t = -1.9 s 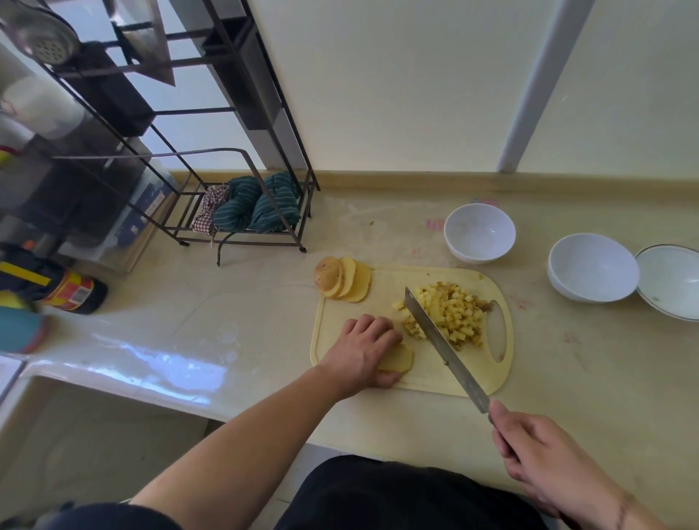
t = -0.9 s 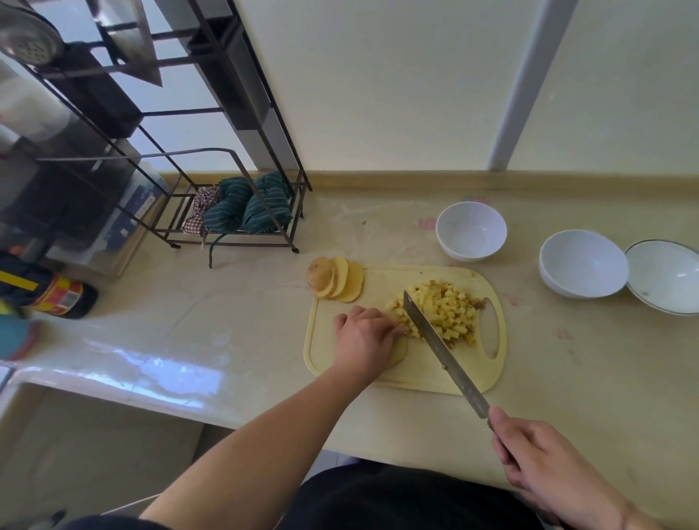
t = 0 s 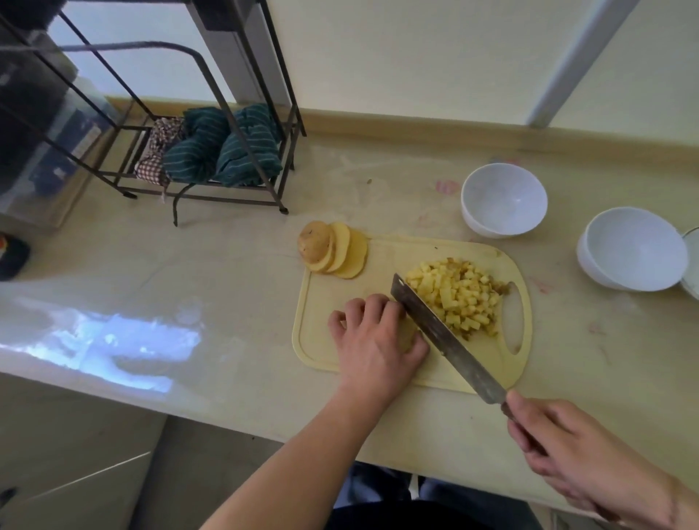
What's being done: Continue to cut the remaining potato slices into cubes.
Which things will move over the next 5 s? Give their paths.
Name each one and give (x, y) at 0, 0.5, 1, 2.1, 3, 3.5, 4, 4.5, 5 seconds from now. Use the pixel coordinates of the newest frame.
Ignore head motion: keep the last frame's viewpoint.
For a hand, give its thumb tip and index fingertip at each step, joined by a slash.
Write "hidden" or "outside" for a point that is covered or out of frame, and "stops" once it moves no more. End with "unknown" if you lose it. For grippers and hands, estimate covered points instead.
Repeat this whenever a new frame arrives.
steel cleaver with wooden handle: (461, 355) (454, 355) (459, 354) (470, 348) (440, 361) (410, 347) (416, 354) (419, 363) (422, 337)
potato slice cut into strips: (406, 333) (397, 332) (398, 342) hidden (394, 343) (388, 337) (389, 339) (390, 343) (384, 345)
left hand: (420, 333)/(396, 318) (413, 329)/(391, 316) (407, 357)/(407, 315) (406, 325)/(402, 328) (393, 359)/(387, 313) (391, 341)/(379, 317) (386, 338)/(381, 327) stops
right hand: (502, 399)/(530, 447) (496, 403)/(525, 452) (499, 394)/(528, 454) (519, 408)/(539, 461) (475, 412)/(498, 462) (434, 392)/(450, 440) (450, 404)/(472, 452) (454, 405)/(464, 447) (456, 378)/(476, 428)

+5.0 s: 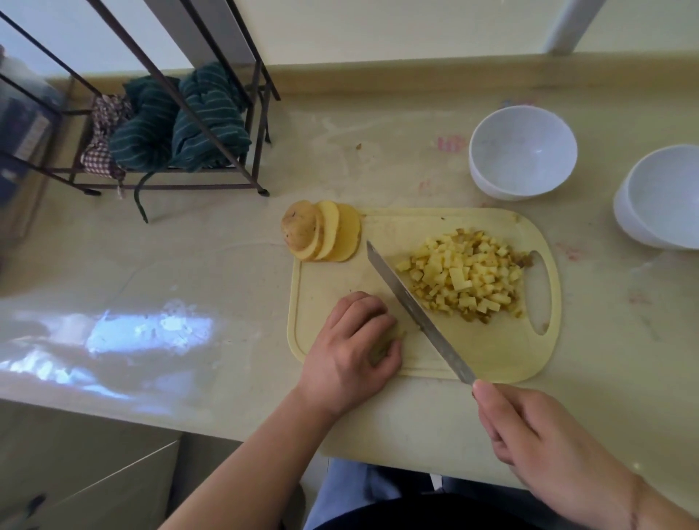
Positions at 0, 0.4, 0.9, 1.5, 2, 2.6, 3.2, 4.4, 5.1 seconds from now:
steel cleaver with wooden handle: (433, 331) (420, 351) (421, 357) (427, 336) (414, 363) (401, 346) (412, 356) (413, 346) (401, 380)
potato slice cut into strips: (390, 337) (398, 334) (399, 337) (394, 332) (400, 327) (398, 325) (386, 323) (395, 323) (395, 320)
left hand: (392, 330)/(384, 318) (387, 332)/(382, 324) (387, 332)/(384, 322) (388, 333)/(379, 328) (380, 336)/(374, 329) (381, 335)/(374, 327) (370, 338)/(363, 337) (371, 338)/(365, 338) (361, 341)/(358, 335)
right hand: (477, 382)/(503, 433) (469, 402)/(500, 445) (477, 410)/(500, 450) (471, 389)/(503, 441) (473, 429)/(495, 455) (446, 386)/(478, 435) (461, 412)/(495, 462) (460, 407)/(493, 452) (457, 439)/(460, 483)

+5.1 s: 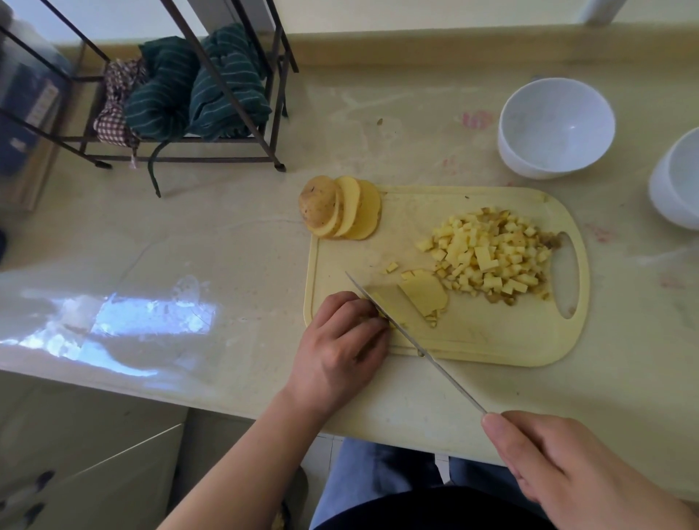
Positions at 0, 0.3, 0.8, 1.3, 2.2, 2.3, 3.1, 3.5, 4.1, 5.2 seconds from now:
steel cleaver with wooden handle: (429, 357) (406, 335) (426, 332) (413, 355) (406, 322) (403, 324) (385, 340) (409, 324) (427, 336) (424, 331)
potato slice cut into strips: (415, 301) (415, 299) (418, 297) (416, 298) (417, 297) (415, 297) (414, 298) (419, 296) (408, 294) (425, 286)
left hand: (380, 321)/(376, 315) (381, 320)/(379, 315) (375, 322)/(371, 321) (370, 324)/(369, 323) (371, 323)/(368, 321) (366, 325)/(363, 325) (362, 328)/(362, 323) (362, 328)/(361, 324) (371, 308)/(375, 293) (364, 344)/(372, 332)
right hand: (492, 416)/(491, 462) (460, 379)/(497, 434) (483, 391)/(512, 437) (469, 410)/(507, 459) (452, 368)/(495, 416) (454, 373)/(494, 421) (443, 394)/(482, 440) (459, 375)/(498, 422) (493, 397)/(508, 427) (482, 398)/(482, 387)

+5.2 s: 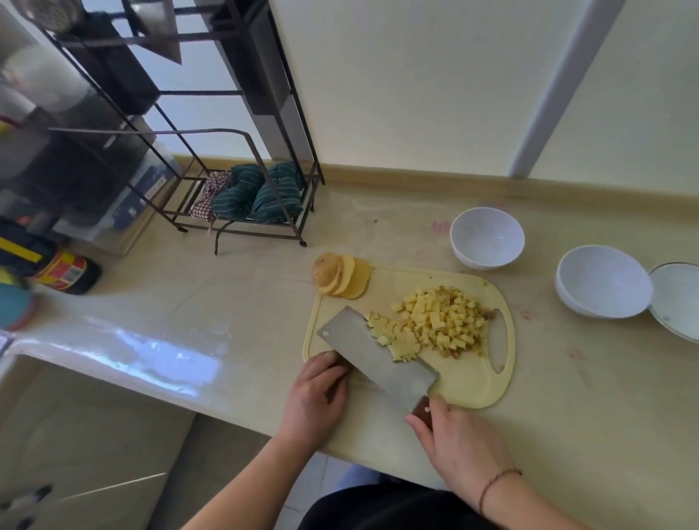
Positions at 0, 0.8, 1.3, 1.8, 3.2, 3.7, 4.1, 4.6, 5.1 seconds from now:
steel cleaver with wooden handle: (384, 364) (456, 316) (468, 301) (468, 301) (491, 289) (493, 285) (491, 289) (487, 283) (502, 273)
potato slice cut into strips: (394, 338) (403, 324) hidden hidden hidden hidden hidden hidden hidden
left hand: (343, 374)/(351, 368) (370, 341)/(376, 326) (376, 290)/(398, 288) (386, 284)/(431, 281) (442, 295)/(446, 295) (426, 306)/(437, 301) (421, 283)/(450, 284) (436, 297)/(462, 303) (432, 298)/(448, 287)
right hand: (414, 408)/(428, 418) (498, 339)/(497, 377) (511, 327)/(515, 361) (512, 322)/(516, 355) (547, 312)/(548, 365) (547, 307)/(545, 358) (538, 315)/(525, 354) (532, 310)/(520, 349) (545, 295)/(541, 344)

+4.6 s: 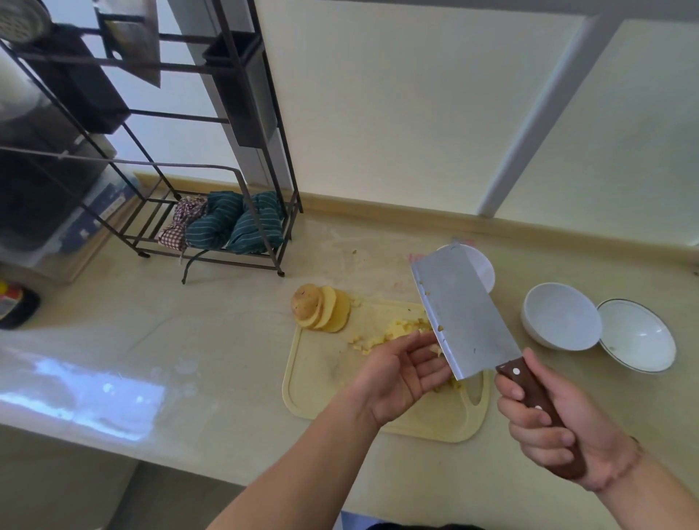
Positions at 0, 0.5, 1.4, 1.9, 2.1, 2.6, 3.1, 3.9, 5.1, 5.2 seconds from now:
steel cleaver with wooden handle: (471, 323) (485, 315) (425, 368) (391, 413) (393, 399) (402, 376) (400, 390) (399, 393) (390, 379) (389, 379)
round potato slice: (340, 311) (340, 311) (342, 315) (342, 277) (315, 271) (346, 373) (365, 387) (371, 389) (367, 389) (366, 385)
left hand: (421, 334)/(445, 340) (416, 333)/(430, 322) (342, 333)/(358, 288) (353, 295)/(341, 256) (329, 286)/(312, 257) (364, 380)/(335, 343) (388, 399)/(348, 368) (379, 398)/(366, 379) (375, 396)/(367, 385) (378, 396)/(368, 386)
right hand: (511, 349)/(505, 389) (525, 337)/(524, 384) (464, 400)/(465, 461) (429, 426)/(444, 474) (429, 415)/(445, 459) (433, 401)/(446, 455) (434, 417)/(456, 452) (442, 421)/(465, 445) (427, 404)/(455, 434) (426, 405)/(454, 436)

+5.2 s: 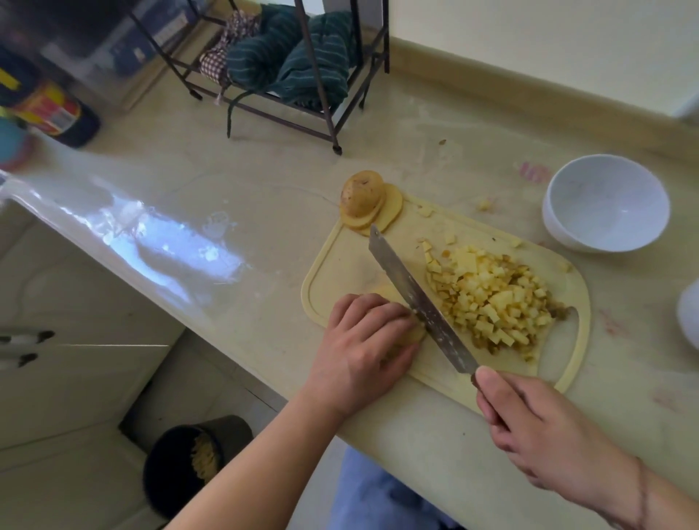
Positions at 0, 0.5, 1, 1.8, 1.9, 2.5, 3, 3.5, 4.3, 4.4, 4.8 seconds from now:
steel cleaver with wooden handle: (433, 318) (426, 326) (426, 332) (417, 307) (420, 310) (422, 318) (439, 345) (411, 318) (421, 337) (422, 339) (402, 315)
left hand: (412, 332)/(404, 317) (412, 350)/(409, 345) (406, 336)/(401, 318) (407, 336)/(398, 320) (406, 336)/(398, 320) (407, 338)/(398, 316) (407, 336)/(399, 314) (405, 335)/(400, 311) (403, 338)/(398, 322) stops
right hand: (474, 369)/(498, 419) (472, 385)/(501, 429) (478, 396)/(490, 428) (461, 366)/(484, 410) (464, 359)/(491, 405) (467, 376)/(486, 419) (495, 407)/(502, 438) (453, 375)/(475, 425) (466, 392)/(502, 440) (475, 405)/(502, 441) (447, 368)/(474, 418)

